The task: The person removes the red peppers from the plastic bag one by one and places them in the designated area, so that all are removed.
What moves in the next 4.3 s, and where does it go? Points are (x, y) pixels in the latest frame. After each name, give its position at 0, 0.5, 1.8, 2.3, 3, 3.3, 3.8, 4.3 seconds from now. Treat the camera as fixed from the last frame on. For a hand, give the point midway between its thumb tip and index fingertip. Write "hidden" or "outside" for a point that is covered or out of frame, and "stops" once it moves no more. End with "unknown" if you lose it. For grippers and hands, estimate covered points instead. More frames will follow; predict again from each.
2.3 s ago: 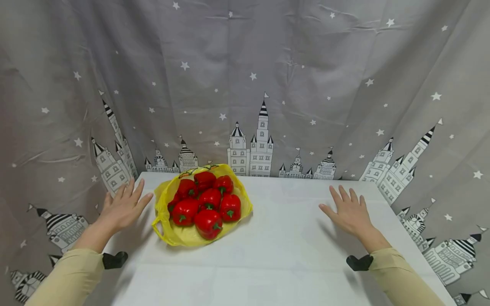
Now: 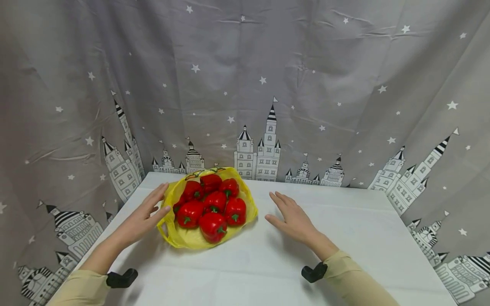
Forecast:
left hand: (161, 195) (166, 196) (165, 206) stops
right hand: (259, 203) (249, 203) (228, 205) stops

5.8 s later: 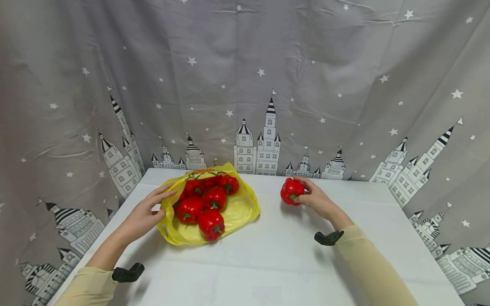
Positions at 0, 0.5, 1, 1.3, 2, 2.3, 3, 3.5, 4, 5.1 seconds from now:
right hand: (285, 188) (284, 188) (282, 188) (282, 187) (281, 187) (283, 187) (293, 178) (268, 181) (237, 204) (211, 219)

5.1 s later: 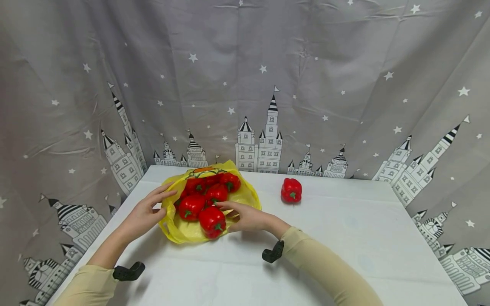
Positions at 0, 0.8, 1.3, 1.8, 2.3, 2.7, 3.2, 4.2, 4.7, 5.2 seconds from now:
red bell pepper: (213, 222) (212, 222) (212, 222) (213, 224) (215, 219) (216, 220) (221, 217) (268, 192) (299, 183) (313, 185)
right hand: (212, 217) (205, 220) (205, 219) (205, 221) (208, 217) (208, 218) (215, 214) (260, 189) (290, 181) (305, 183)

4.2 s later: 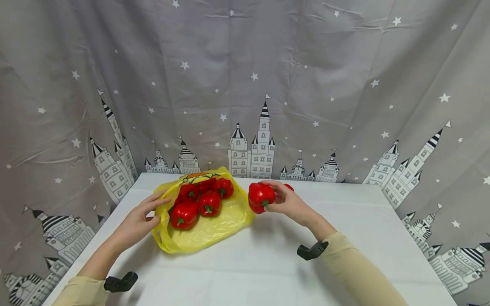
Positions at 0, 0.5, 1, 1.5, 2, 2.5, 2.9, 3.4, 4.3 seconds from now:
red bell pepper: (261, 197) (292, 188) (305, 189) (310, 195) stops
right hand: (254, 195) (283, 186) (297, 187) (303, 192) (303, 193) (302, 193) (302, 194) (302, 194) (318, 186)

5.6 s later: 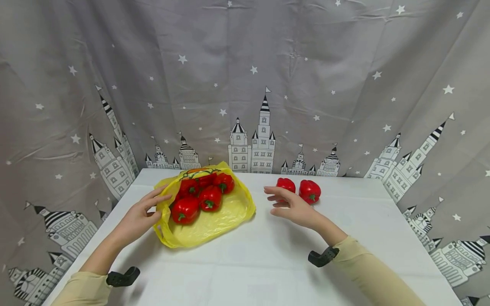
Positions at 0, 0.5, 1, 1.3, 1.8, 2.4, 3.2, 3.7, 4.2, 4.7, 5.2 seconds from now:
right hand: (257, 199) (236, 205) (219, 206) (213, 204) (210, 200) (206, 195) (205, 198) (206, 202) (203, 205) (205, 203) (209, 199)

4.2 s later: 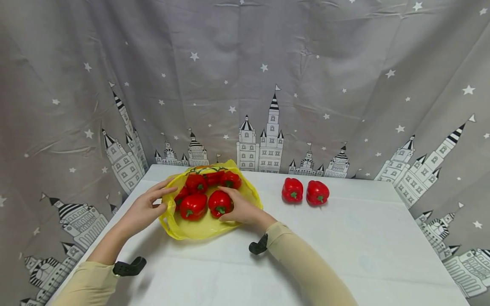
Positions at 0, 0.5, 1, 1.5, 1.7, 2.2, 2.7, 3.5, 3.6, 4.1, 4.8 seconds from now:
red bell pepper: (220, 204) (221, 204) (224, 202) (229, 202) (230, 203) (241, 200) (274, 194) (330, 184) (334, 184) (348, 186) (349, 194)
right hand: (210, 202) (212, 200) (216, 196) (223, 199) (224, 199) (234, 197) (266, 192) (320, 182) (325, 181) (339, 183) (341, 190)

